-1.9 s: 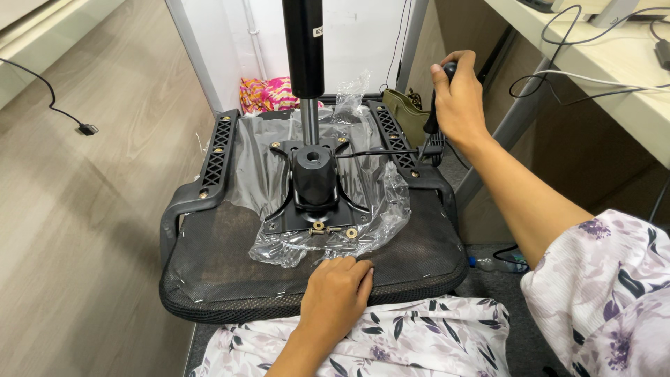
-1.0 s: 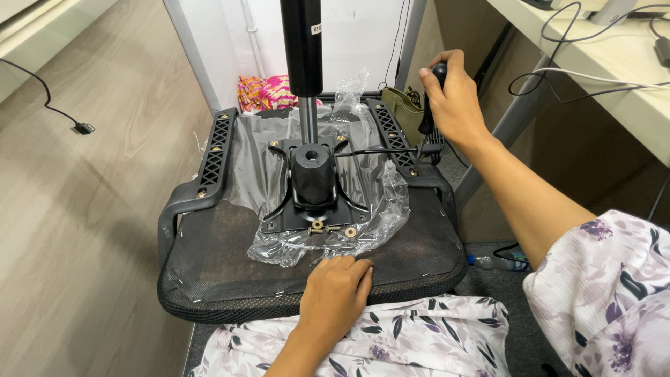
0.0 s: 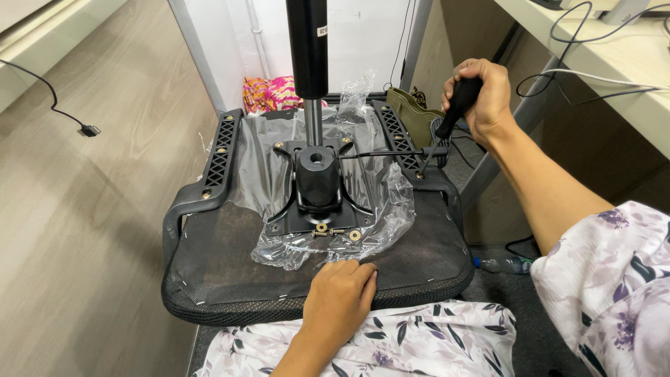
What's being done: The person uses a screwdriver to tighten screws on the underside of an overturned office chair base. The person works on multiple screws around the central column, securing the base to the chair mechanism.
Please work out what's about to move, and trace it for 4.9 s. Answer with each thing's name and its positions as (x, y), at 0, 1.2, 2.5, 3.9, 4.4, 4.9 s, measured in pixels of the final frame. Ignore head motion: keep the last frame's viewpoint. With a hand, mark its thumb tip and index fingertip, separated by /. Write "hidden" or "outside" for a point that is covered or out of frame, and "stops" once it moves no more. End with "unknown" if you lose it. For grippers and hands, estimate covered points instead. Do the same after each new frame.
black-handled screwdriver: (448, 123) (445, 123) (439, 120) (442, 120) (432, 123) (437, 119)
left hand: (374, 277)/(372, 271) (375, 276)/(372, 271) (373, 276)/(370, 271) (374, 275)/(371, 271) (365, 170)/(364, 163) (340, 165)/(312, 145)
right hand: (467, 69)/(460, 76) (463, 66)/(460, 84) (441, 99)/(454, 87) (435, 78)/(465, 68) (435, 100)/(445, 82) (431, 84)/(447, 80)

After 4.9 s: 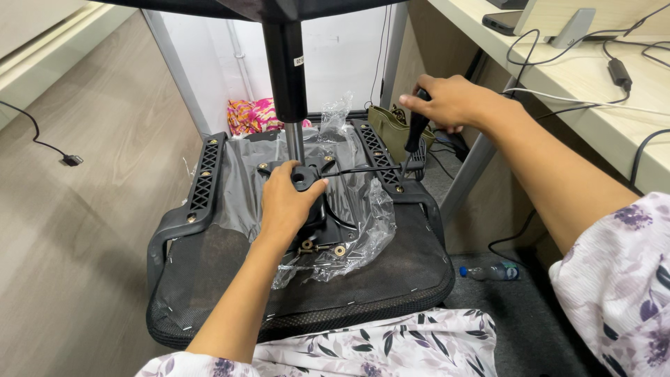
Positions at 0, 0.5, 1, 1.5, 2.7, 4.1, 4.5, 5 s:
right hand: (406, 104)/(421, 99) (419, 108)/(432, 91) (426, 110)/(436, 100) (419, 110)/(424, 101) (417, 110)/(423, 101) (416, 132)/(412, 124) (408, 117)/(429, 88) (402, 115)/(428, 109)

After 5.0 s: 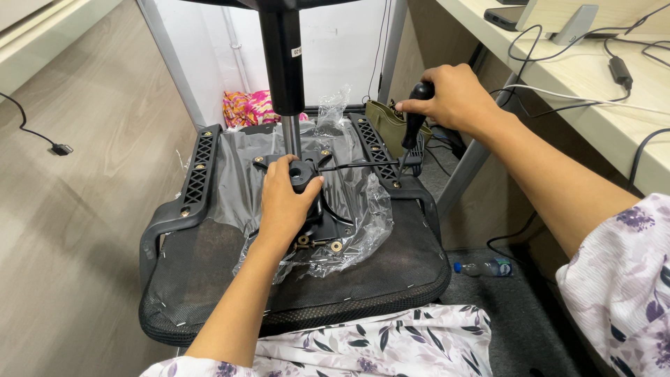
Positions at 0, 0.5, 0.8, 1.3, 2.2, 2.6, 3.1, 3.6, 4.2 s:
right hand: (402, 109)/(428, 104) (403, 112)/(427, 102) (407, 111)/(430, 102) (415, 124)/(407, 112) (416, 105)/(422, 84) (415, 107)/(421, 85) (415, 107)/(420, 85) (411, 108)/(416, 86) (389, 105)/(417, 95)

